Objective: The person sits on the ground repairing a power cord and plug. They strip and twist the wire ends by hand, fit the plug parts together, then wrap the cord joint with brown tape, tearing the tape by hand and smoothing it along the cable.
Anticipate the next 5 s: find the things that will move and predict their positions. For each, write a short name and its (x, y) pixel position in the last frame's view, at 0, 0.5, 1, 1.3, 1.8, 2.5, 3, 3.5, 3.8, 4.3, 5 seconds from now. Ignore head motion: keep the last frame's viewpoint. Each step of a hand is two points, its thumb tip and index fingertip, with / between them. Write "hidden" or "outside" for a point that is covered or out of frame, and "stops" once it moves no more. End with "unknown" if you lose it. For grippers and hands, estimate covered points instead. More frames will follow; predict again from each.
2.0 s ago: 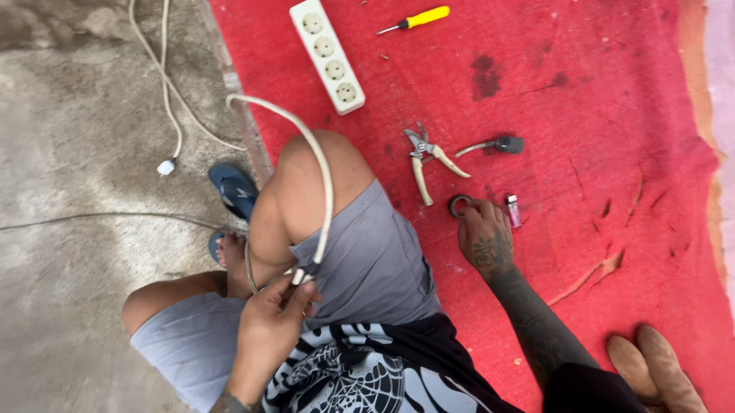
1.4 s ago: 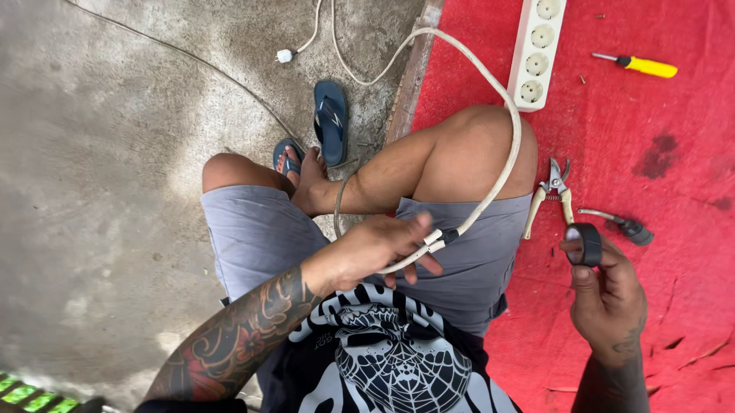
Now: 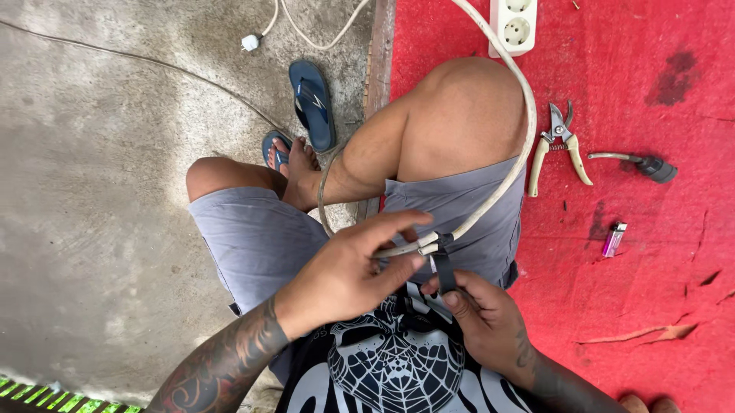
white power cord with taped joint: (436, 241) (440, 244) (436, 246) (427, 241) (441, 251) (448, 254) stops
black electrical tape roll: (443, 273) (431, 279) (424, 287) (422, 278) (427, 279) (430, 296) (437, 294) (442, 297) (437, 291) (425, 280) (431, 280)
left hand: (417, 266)/(426, 220) (410, 274)/(436, 246) (420, 274)/(422, 246) (411, 265)/(414, 238) (416, 278)/(432, 244) (425, 294)/(424, 283) (428, 290)/(426, 279) (432, 287)/(429, 274) (428, 278)/(425, 269) (423, 281)/(425, 251) (439, 284)/(438, 248)
right hand: (446, 294)/(432, 284) (433, 306)/(425, 289) (429, 302)/(427, 286) (428, 300)/(425, 285) (430, 306)/(436, 287) (434, 320)/(442, 306) (439, 317)/(447, 303) (445, 311)/(449, 297) (440, 303)/(442, 291) (433, 298)/(430, 284) (439, 291)/(432, 280)

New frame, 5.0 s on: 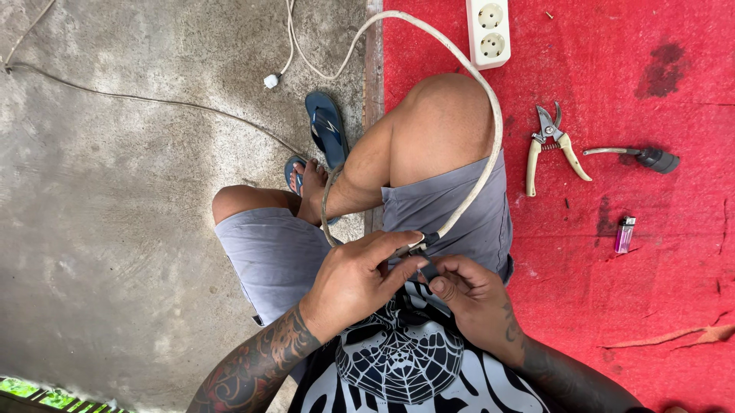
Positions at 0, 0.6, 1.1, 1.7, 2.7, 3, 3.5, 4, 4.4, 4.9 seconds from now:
white power cord with taped joint: (425, 241) (406, 236) (396, 230) (394, 227) (402, 235) (400, 240) (407, 239) (410, 242) (404, 242) (385, 231)
black electrical tape roll: (427, 272) (407, 255) (387, 214) (378, 212) (426, 252) (423, 253) (420, 260) (426, 265) (418, 242) (403, 253)
left hand: (419, 265)/(416, 233) (398, 246)/(394, 244) (386, 241)/(382, 238) (383, 241)/(383, 232) (394, 260)/(387, 243) (388, 259)/(380, 258) (395, 252)/(392, 245) (399, 258)/(391, 254) (397, 257)/(390, 243) (377, 244)/(370, 241)
right hand: (434, 282)/(428, 273) (411, 266)/(408, 254) (408, 248)/(401, 221) (354, 212)/(367, 209) (425, 227)/(422, 253) (420, 239)/(415, 258) (423, 273)/(420, 282) (435, 278)/(426, 278) (415, 236)/(441, 269) (319, 201)/(354, 227)

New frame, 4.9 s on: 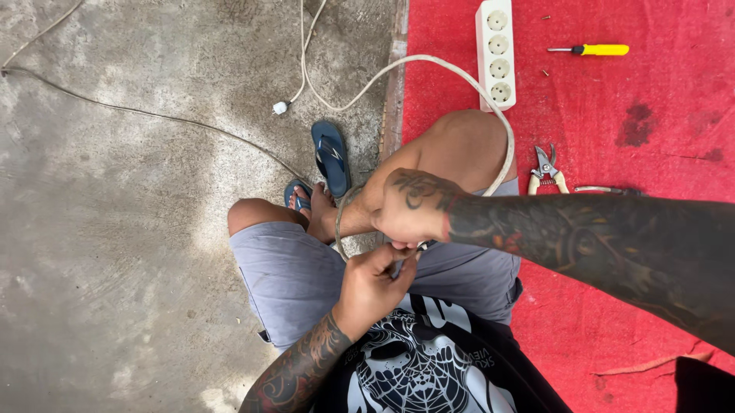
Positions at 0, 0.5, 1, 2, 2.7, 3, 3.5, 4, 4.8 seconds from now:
white power cord with taped joint: (423, 247) (427, 242) (441, 245) (430, 240) (418, 235) (418, 239) (427, 242) (437, 250) (414, 241)
black electrical tape roll: (442, 267) (425, 277) (438, 270) (406, 225) (408, 221) (431, 221) (440, 271) (449, 286) (409, 247)
left hand: (415, 259)/(408, 255) (414, 256)/(414, 251) (428, 260)/(428, 254) (415, 255)/(408, 225) (407, 249)/(386, 235) (430, 249)/(413, 234) (413, 263)/(417, 247) (423, 266)/(428, 259) (400, 260)/(396, 246)
right hand: (372, 214)/(403, 238) (429, 287)/(424, 293) (440, 281)/(435, 270) (418, 248)/(412, 244) (386, 211)/(387, 203) (425, 199)/(430, 192) (449, 288)/(444, 265) (453, 305)/(449, 287) (417, 266)/(411, 255)

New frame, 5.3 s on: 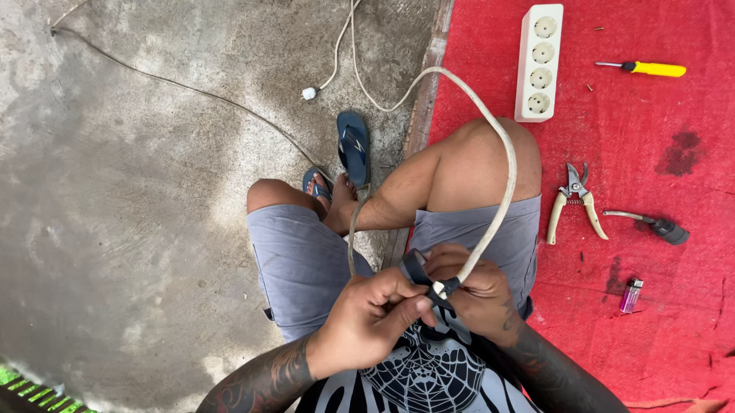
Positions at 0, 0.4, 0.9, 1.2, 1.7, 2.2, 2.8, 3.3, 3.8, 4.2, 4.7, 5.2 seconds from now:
white power cord with taped joint: (442, 288) (410, 283) (396, 280) (381, 262) (371, 250) (362, 245) (459, 271) (468, 276) (470, 282) (468, 283) (459, 292) (438, 285)
black electrical tape roll: (415, 268) (387, 261) (378, 258) (368, 240) (354, 228) (346, 226) (483, 284) (473, 290) (478, 303) (469, 299) (453, 283) (428, 263)
left hand: (421, 306)/(416, 306) (400, 308)/(385, 282) (389, 302)/(373, 298) (365, 285)/(354, 266) (365, 266)/(351, 240) (358, 256)/(351, 249) (459, 281)/(447, 276) (456, 295)/(452, 288) (461, 295)/(460, 283) (459, 300)/(455, 288) (448, 307)/(445, 298) (428, 287)/(424, 287)
right hand: (433, 286)/(433, 280) (411, 281)/(400, 273) (395, 276)/(389, 267) (383, 262)/(376, 252) (373, 262)/(367, 243) (327, 215)/(333, 204) (506, 285)/(501, 264) (476, 283)/(487, 310) (487, 309)/(475, 311) (478, 308)/(472, 324) (463, 304)/(453, 298) (438, 287)/(434, 280)

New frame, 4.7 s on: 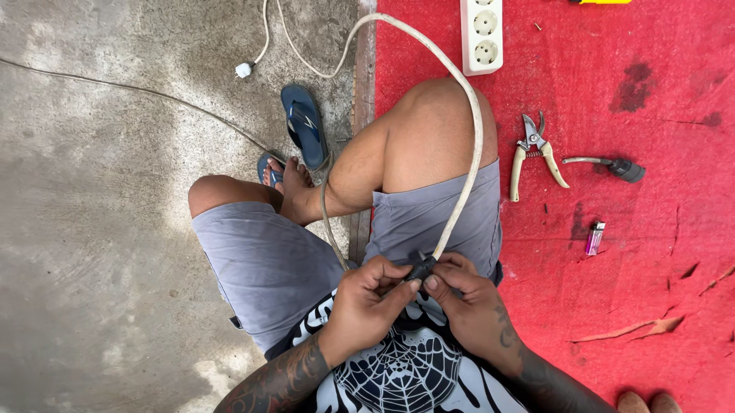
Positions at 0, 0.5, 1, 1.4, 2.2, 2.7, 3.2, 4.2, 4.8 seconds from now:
white power cord with taped joint: (423, 268) (400, 265) (389, 261) (389, 259) (403, 267) (404, 264) (391, 265) (382, 255) (388, 268)
black electrical tape roll: (416, 260) (387, 244) (371, 240) (375, 238) (414, 276) (407, 277) (379, 257) (376, 251) (411, 291)
left hand: (413, 287)/(409, 277) (389, 271)/(386, 270) (379, 272)/(385, 245) (377, 267)/(363, 254) (395, 278)/(395, 268) (396, 266)/(393, 268) (370, 264)/(370, 270) (374, 273)/(379, 255) (381, 279)/(388, 256)
right hand: (428, 280)/(418, 275) (401, 266)/(396, 260) (425, 234)/(428, 209) (359, 214)/(372, 199) (406, 283)/(414, 280) (412, 279)/(409, 279) (394, 271)/(384, 258) (353, 239)/(364, 240) (415, 268)/(406, 297)

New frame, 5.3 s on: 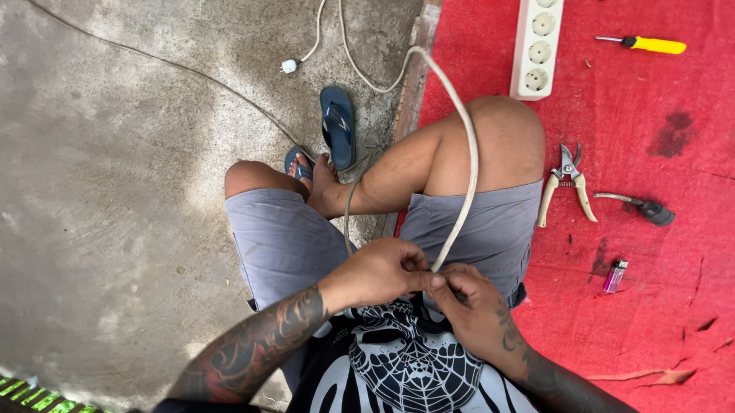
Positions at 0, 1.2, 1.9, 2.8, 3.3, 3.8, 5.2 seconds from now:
white power cord with taped joint: (433, 273) (381, 231) (316, 192) (361, 122) (390, 94) (382, 92) (356, 121)
black electrical tape roll: (434, 302) (603, 264) (562, 271) (562, 271) (562, 271) (562, 271) hidden
pink lighter: (616, 275) (616, 275) (662, 270) (379, 161) (391, 159) (393, 140) (392, 144)
left hand: (442, 284)/(423, 283) (396, 232)/(386, 219) (314, 202)/(313, 182) (341, 119)/(341, 117) (355, 97)/(356, 93) (348, 93)/(358, 92) (330, 126)/(334, 118)
right hand: (434, 284)/(431, 287) (586, 276)/(593, 273) (645, 235)/(705, 230) (394, 132)/(373, 177) (425, 126)/(383, 164) (415, 108)/(388, 157) (385, 143)/(380, 111)

